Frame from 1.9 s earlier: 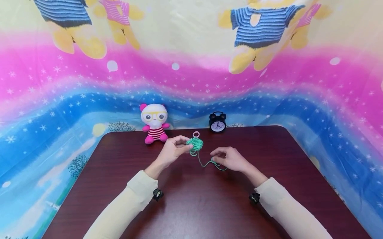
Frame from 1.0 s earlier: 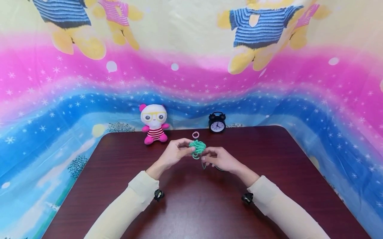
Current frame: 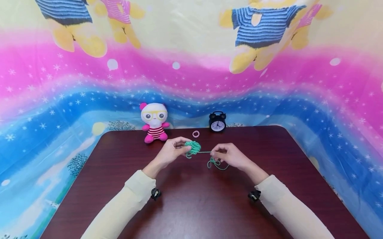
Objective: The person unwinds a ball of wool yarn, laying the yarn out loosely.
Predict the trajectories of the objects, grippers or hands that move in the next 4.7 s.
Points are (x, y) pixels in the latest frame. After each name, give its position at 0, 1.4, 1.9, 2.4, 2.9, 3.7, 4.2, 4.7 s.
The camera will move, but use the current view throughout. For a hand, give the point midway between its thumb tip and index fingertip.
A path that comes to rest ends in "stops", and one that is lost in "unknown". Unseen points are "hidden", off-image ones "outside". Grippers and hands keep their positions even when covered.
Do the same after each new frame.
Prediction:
green yarn ball: (193, 147) (194, 161) (192, 149) (190, 148) (191, 154) (194, 146) (195, 147) (196, 148)
left hand: (193, 146) (197, 157) (191, 150) (190, 148) (191, 154) (193, 147) (194, 148) (196, 149)
right hand: (213, 155) (223, 141) (230, 141) (239, 139) (245, 137) (235, 147) (219, 153) (210, 155)

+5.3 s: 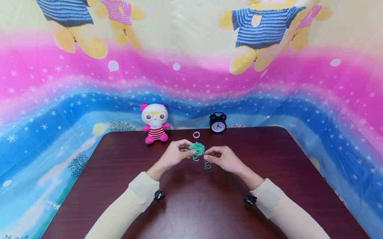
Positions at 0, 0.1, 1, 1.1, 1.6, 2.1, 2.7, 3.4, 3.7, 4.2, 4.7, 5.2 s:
green yarn ball: (197, 149) (197, 149) (194, 144) (193, 144) (193, 146) (192, 149) (190, 149) (191, 157) (190, 156) (187, 143) (191, 145) (192, 146)
left hand: (197, 151) (197, 151) (194, 145) (194, 144) (194, 147) (194, 150) (191, 150) (193, 154) (192, 153) (187, 144) (191, 145) (193, 147)
right hand: (206, 158) (206, 158) (207, 167) (208, 168) (214, 161) (221, 151) (232, 138) (238, 135) (242, 135) (245, 140) (239, 147) (223, 150)

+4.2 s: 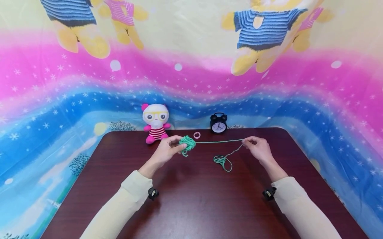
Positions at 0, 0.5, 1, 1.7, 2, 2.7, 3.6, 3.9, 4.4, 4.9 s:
green yarn ball: (188, 143) (192, 145) (193, 146) (195, 149) (196, 151) (195, 151) (194, 151) (192, 148) (188, 144) (186, 142)
left hand: (188, 144) (192, 145) (194, 147) (196, 149) (197, 151) (196, 152) (195, 149) (193, 149) (189, 144) (187, 143)
right hand: (245, 141) (240, 148) (223, 151) (209, 154) (206, 156) (210, 152) (223, 144) (227, 143) (233, 143) (243, 142)

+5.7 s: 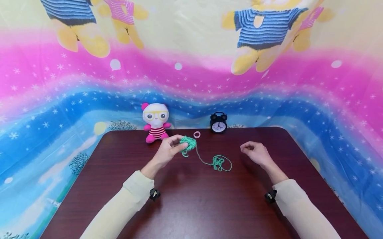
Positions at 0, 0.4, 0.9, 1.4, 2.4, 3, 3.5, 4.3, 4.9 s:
green yarn ball: (189, 144) (191, 145) (193, 147) (195, 150) (189, 149) (187, 150) (188, 158) (183, 149) (182, 143)
left hand: (189, 143) (191, 145) (193, 147) (196, 149) (190, 149) (189, 150) (192, 154) (183, 148) (181, 143)
right hand: (243, 149) (231, 149) (215, 152) (206, 154) (221, 141) (236, 133) (244, 127) (256, 128) (256, 141)

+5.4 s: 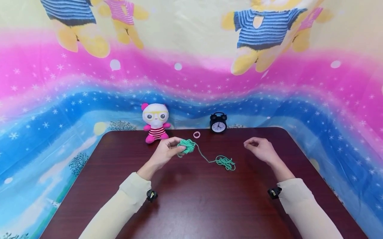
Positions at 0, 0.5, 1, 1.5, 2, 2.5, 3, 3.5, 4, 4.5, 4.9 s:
green yarn ball: (187, 146) (188, 147) (189, 148) (190, 149) (192, 151) (191, 154) (187, 147) (184, 144) (185, 151) stops
left hand: (187, 146) (188, 147) (189, 147) (190, 149) (192, 150) (193, 151) (187, 146) (185, 142) (187, 147) stops
right hand: (246, 145) (227, 148) (216, 150) (208, 152) (203, 154) (207, 149) (214, 149) (221, 150) (230, 141) (234, 140) (236, 139)

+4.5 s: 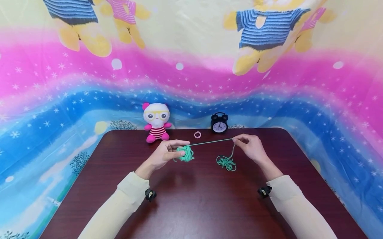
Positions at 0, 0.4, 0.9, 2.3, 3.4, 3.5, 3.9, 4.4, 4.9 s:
green yarn ball: (186, 153) (186, 153) (182, 144) (186, 146) (189, 148) (189, 148) (190, 150) (191, 150) (189, 153)
right hand: (235, 140) (237, 140) (241, 139) (236, 150) (204, 154) (203, 154) (200, 156) (200, 157) (212, 144)

